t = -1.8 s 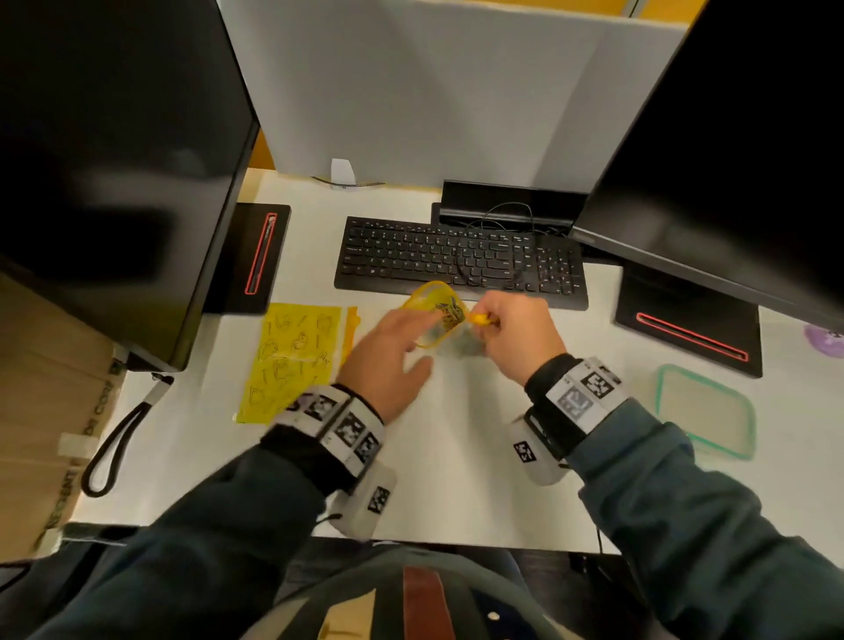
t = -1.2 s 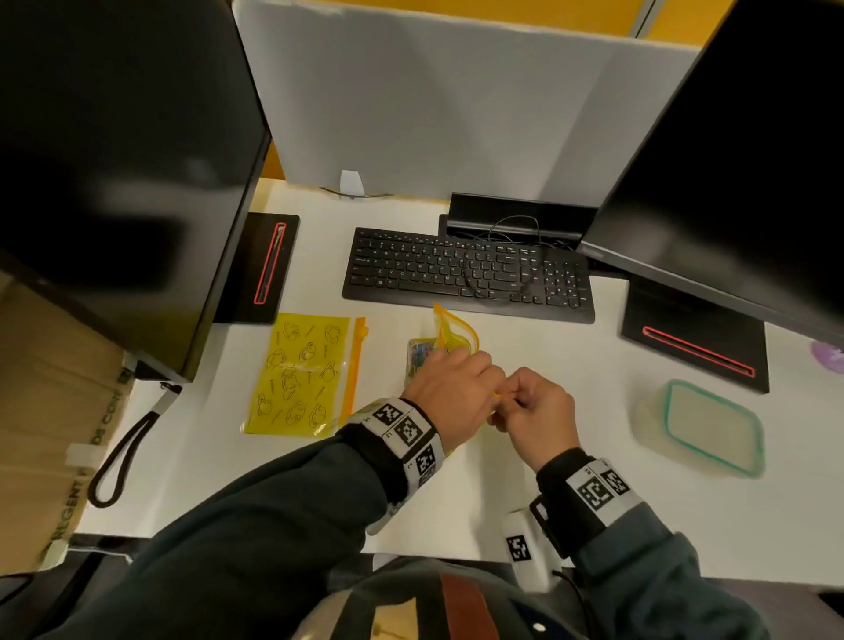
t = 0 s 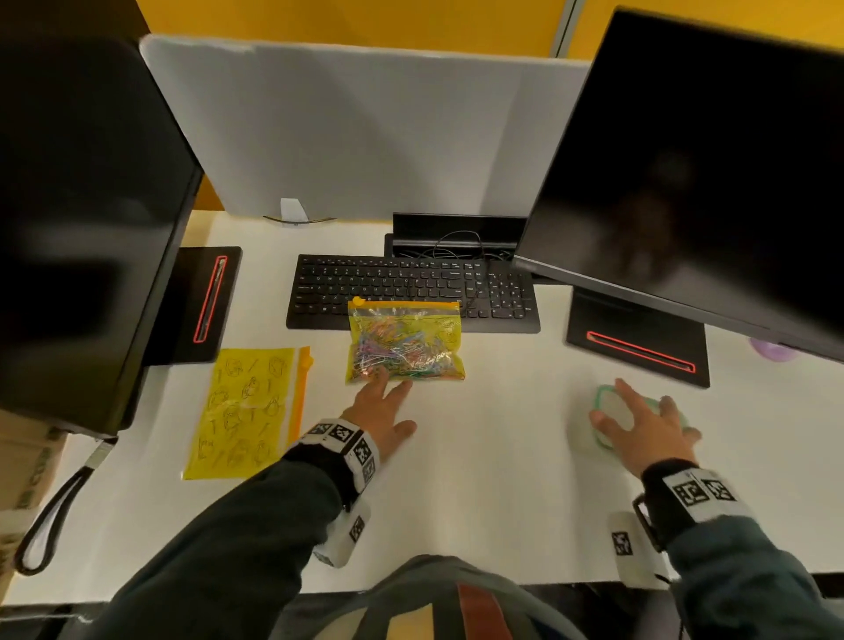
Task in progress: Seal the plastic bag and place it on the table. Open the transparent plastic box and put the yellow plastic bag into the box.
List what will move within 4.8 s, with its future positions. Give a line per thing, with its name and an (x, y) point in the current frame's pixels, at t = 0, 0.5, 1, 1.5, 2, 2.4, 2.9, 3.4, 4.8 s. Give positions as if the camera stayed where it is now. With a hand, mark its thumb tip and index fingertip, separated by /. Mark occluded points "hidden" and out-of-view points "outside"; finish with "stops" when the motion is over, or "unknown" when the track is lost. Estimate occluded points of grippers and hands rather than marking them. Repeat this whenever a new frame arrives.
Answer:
empty yellow zip bag: (248, 412) (248, 412) (248, 412) (248, 412) (248, 412) (244, 402) (365, 382) (412, 406) (396, 414)
transparent plastic box: (630, 425) (447, 435) (401, 458) (375, 491) (369, 484) (390, 464) stops
green-rimmed box lid: (640, 417) (448, 428) (405, 447) (378, 478) (376, 466) (469, 370) (478, 433) stops
left hand: (413, 422)/(408, 381) (410, 424)/(401, 425) (377, 420)/(330, 396) (371, 455)/(340, 453) (343, 426)/(332, 429) (257, 445)/(252, 415) (337, 373)/(361, 377) (417, 378)/(426, 358) (353, 390)/(371, 403)
right hand: (596, 417)/(618, 384) (462, 429)/(482, 400) (430, 457)/(475, 472) (388, 493)/(403, 475) (390, 439)/(413, 458) (474, 352)/(495, 379) (403, 406)/(441, 315) (395, 357)/(405, 272) (440, 408)/(415, 406)

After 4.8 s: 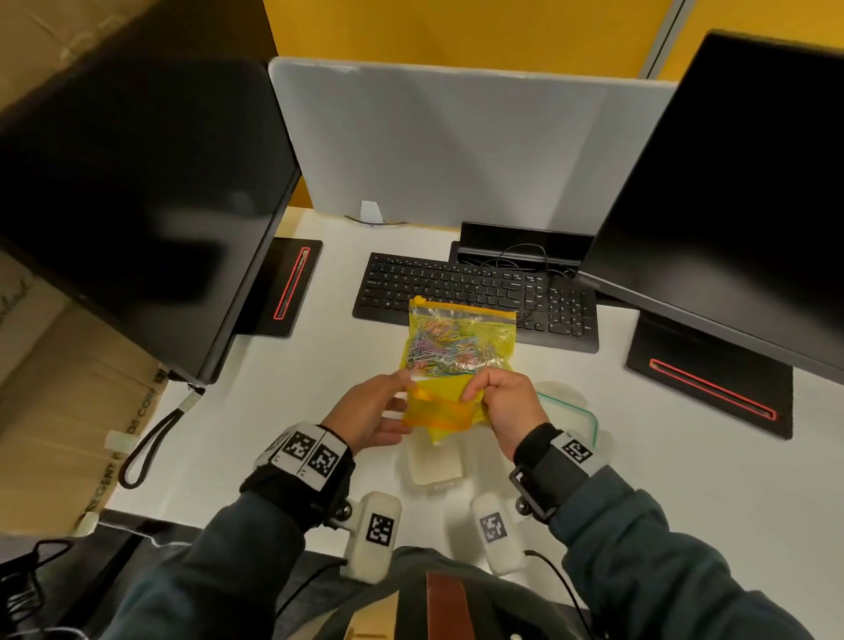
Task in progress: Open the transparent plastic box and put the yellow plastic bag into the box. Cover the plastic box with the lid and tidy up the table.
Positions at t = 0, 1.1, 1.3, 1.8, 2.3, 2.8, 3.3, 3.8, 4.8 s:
empty yellow zip bag: (443, 404) (436, 445) (428, 444) (430, 454) hidden hidden hidden hidden hidden
transparent plastic box: (437, 455) (437, 455) (437, 455) (427, 448) (419, 440) (424, 442) (420, 451) (428, 457) (567, 424)
green-rimmed box lid: (567, 420) (539, 419) (551, 399) (445, 432) (430, 432) (431, 437) (426, 444) (433, 450) (579, 415)
left hand: (407, 374)/(421, 390) (419, 439)/(430, 403) (409, 441)/(419, 400) (414, 438)/(415, 407) (415, 426)/(398, 422) (408, 404)/(399, 422) (406, 407)/(404, 438) (422, 506)/(430, 424) (358, 424)/(362, 429)
right hand: (485, 406)/(462, 398) (531, 437)/(537, 429) (557, 410)/(566, 404) (477, 432)/(479, 430) (460, 421)/(470, 422) (459, 434)/(474, 429) (453, 440)/(463, 468) (435, 459)/(440, 399) (526, 391)/(508, 379)

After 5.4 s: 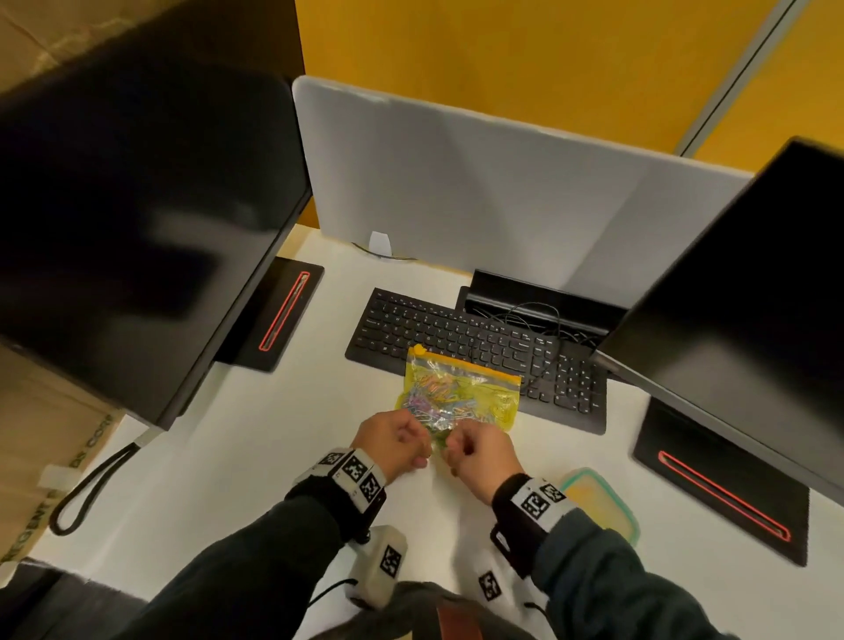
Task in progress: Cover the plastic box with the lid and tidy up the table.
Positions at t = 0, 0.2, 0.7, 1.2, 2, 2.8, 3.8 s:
zip bag of colorful paper clips: (459, 393) (459, 393) (442, 412) (442, 425) (448, 429) (445, 432) (461, 441)
left hand: (422, 447)/(428, 445) (436, 418)/(433, 419) (406, 355)/(413, 352) (410, 358)/(415, 359) (425, 356)/(431, 346) (425, 359)/(431, 358) (468, 378)/(464, 370)
right hand: (456, 452)/(446, 456) (442, 426)/(438, 420) (440, 349)/(434, 353) (456, 361)/(439, 364) (450, 387)/(432, 379) (452, 385)/(436, 380) (481, 392)/(466, 399)

